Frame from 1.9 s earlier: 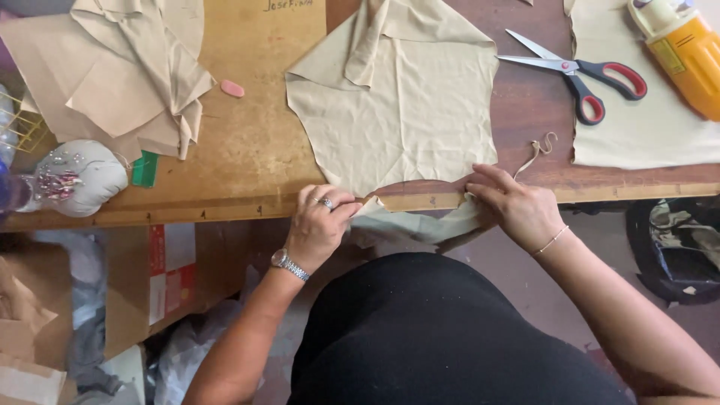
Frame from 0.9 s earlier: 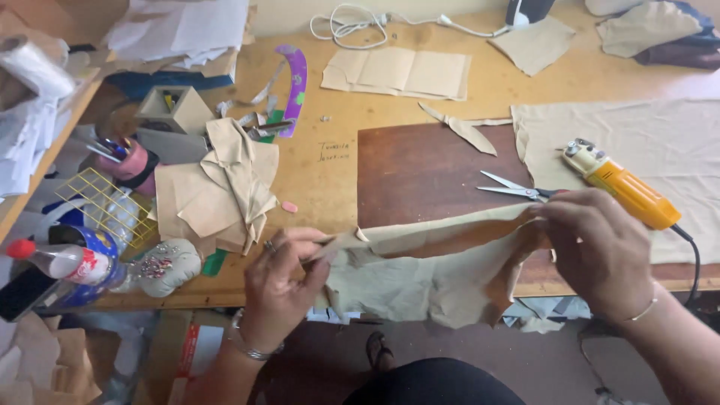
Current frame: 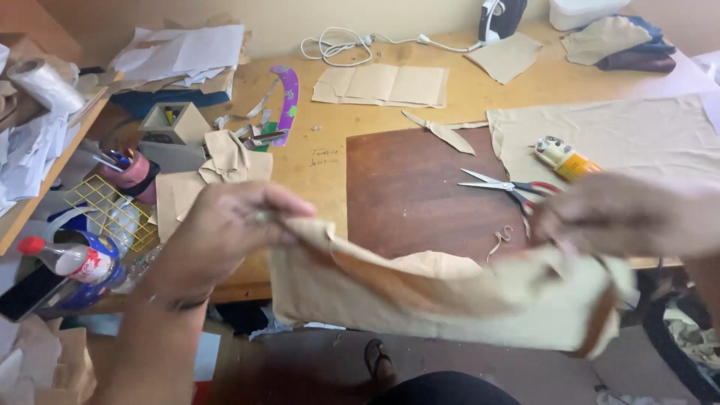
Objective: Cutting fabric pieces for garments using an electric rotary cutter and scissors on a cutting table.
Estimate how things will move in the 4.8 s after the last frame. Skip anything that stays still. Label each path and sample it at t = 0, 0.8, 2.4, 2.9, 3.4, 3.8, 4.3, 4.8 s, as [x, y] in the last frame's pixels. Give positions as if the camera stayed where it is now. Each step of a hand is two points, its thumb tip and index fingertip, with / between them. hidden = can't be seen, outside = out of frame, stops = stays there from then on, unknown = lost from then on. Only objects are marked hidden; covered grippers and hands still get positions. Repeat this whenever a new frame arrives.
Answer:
shaped beige garment panel: [439, 287] [350, 160] [590, 84] stops
cut beige garment piece: [439, 315] [326, 202] [592, 93] stops
angular beige fabric offcut: [506, 57] [506, 57] [503, 39] [467, 57] hidden hidden hidden hidden
long crumpled beige fabric remnant: [228, 160] [228, 160] [228, 160] [228, 160] [228, 160] [222, 167] [222, 152] [332, 204]
left hand: [294, 226]/[305, 207] [339, 226]/[314, 203] unknown
right hand: [548, 226]/[552, 246] [344, 142]/[324, 121] [494, 76]/[499, 76] [487, 43]/[487, 45] [442, 142]/[437, 142] [378, 261]/[364, 252] [385, 270]/[383, 265] [426, 238]/[431, 233]

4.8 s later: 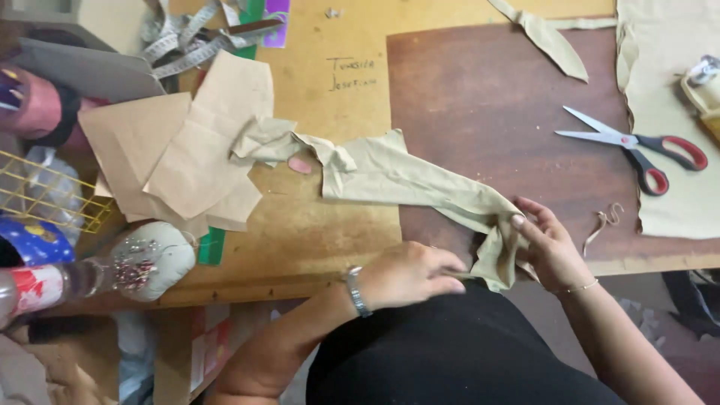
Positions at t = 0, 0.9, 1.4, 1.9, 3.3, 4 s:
long crumpled beige fabric remnant: [394, 178] [420, 162] [216, 94] stops
red and black scissors: [628, 141] [628, 141] [628, 141] [628, 141] [436, 67] [395, 61]
yellow electric rotary cutter: [705, 96] [705, 96] [705, 96] [705, 96] outside outside
large beige fabric sheet: [675, 113] [675, 113] [675, 113] [675, 113] [675, 113] [647, 97]
left hand: [463, 287]/[463, 271] [353, 161]/[359, 158] [277, 119]/[263, 94] [475, 193]/[484, 161] [565, 83]/[576, 61] [605, 111]/[579, 60]
right hand: [517, 219]/[514, 202] [590, 187]/[579, 168] [525, 249]/[528, 232] outside outside outside

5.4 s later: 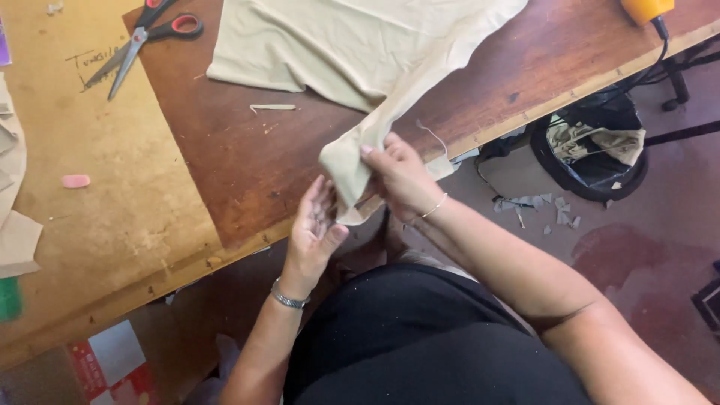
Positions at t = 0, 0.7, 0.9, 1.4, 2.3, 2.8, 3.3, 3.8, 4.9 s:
large beige fabric sheet: [366, 56] [334, 107] [330, 99] [364, 90] [342, 70] stops
left hand: [349, 229]/[320, 177] [177, 162]/[158, 147] [231, 67]/[213, 46] [236, 28]/outside [255, 21]/outside [308, 73]/[266, 47] [327, 142]/[294, 104] [352, 142]/[307, 102] unknown
right hand: [362, 147]/[362, 141] [383, 71]/[385, 36] [359, 71]/[368, 29] [402, 31]/outside outside [395, 26]/outside [415, 101]/[434, 51] [484, 257]/[496, 238] [657, 176]/[625, 183]

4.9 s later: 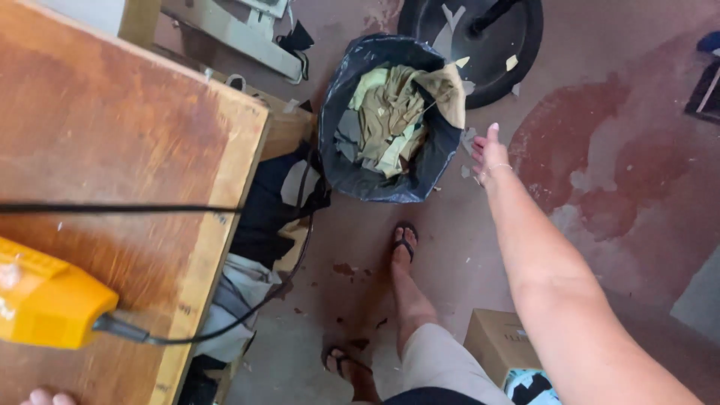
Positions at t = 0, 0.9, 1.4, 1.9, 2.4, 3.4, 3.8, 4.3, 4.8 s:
tapered beige fabric strip: [446, 92] [455, 128] [505, 245] outside outside outside outside outside outside
right hand: [497, 126]/[475, 140] [498, 129]/[478, 113] [555, 301]/[552, 219] outside outside outside outside unknown

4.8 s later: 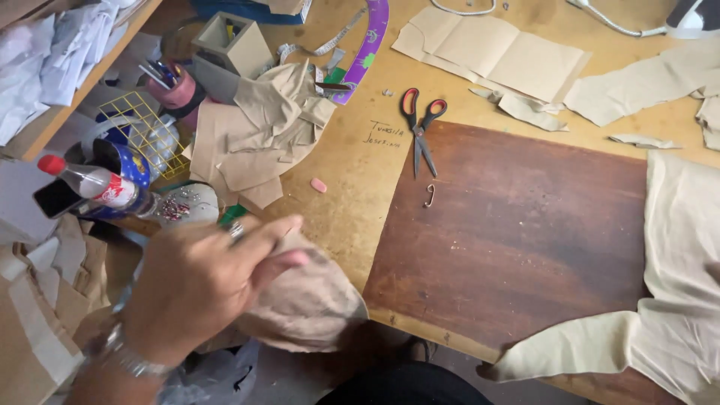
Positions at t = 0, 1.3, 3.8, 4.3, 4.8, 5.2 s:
large beige fabric sheet: [681, 270] [674, 327] stops
tapered beige fabric strip: [302, 298] [418, 231] [426, 223] stops
curved paper sleeve pattern: [253, 166] [253, 166] [253, 166] [255, 173] [252, 171] [260, 121]
left hand: [305, 261]/[295, 220] [422, 242]/[432, 201] [416, 186]/[414, 163] [310, 172]/[303, 167] [302, 153]/[300, 153] [239, 111]/[227, 112]
right hand: [655, 229]/[664, 196] [488, 208]/[493, 188] unknown

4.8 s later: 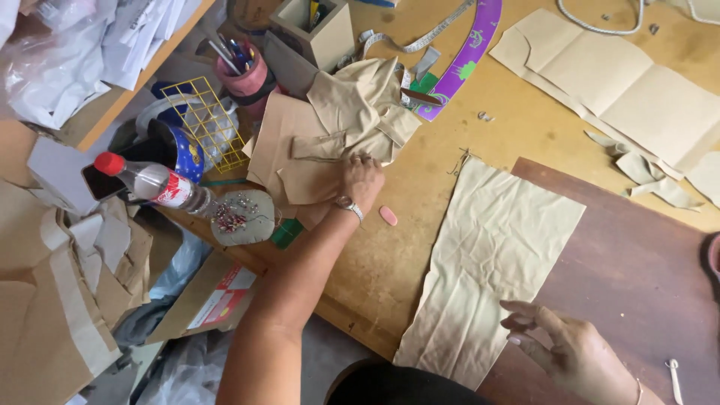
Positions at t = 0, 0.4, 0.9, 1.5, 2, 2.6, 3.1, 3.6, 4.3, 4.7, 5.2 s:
curved paper sleeve pattern: [315, 178] [348, 140] [419, 205] [504, 243] [630, 280] [556, 266] [518, 298] [523, 259] [532, 219] [542, 212] [540, 214]
left hand: [371, 166]/[368, 163] [327, 124]/[314, 124] [411, 179]/[440, 153] [477, 207]/[471, 198] [454, 214]/[459, 207] [494, 269]/[494, 235] [507, 295]/[545, 296] [481, 250]/[493, 207] [493, 194]/[506, 180] [538, 228]/[544, 220] [536, 253]/[547, 237]
right hand: [515, 345]/[506, 305] [523, 380]/[513, 346] [502, 332]/[491, 291] [485, 279]/[470, 286] [654, 302]/[675, 304] [556, 296]/[565, 288] [507, 326]/[516, 308] [546, 270]/[546, 269] [554, 233]/[561, 229] [556, 231]/[565, 225] [556, 240]/[566, 223]

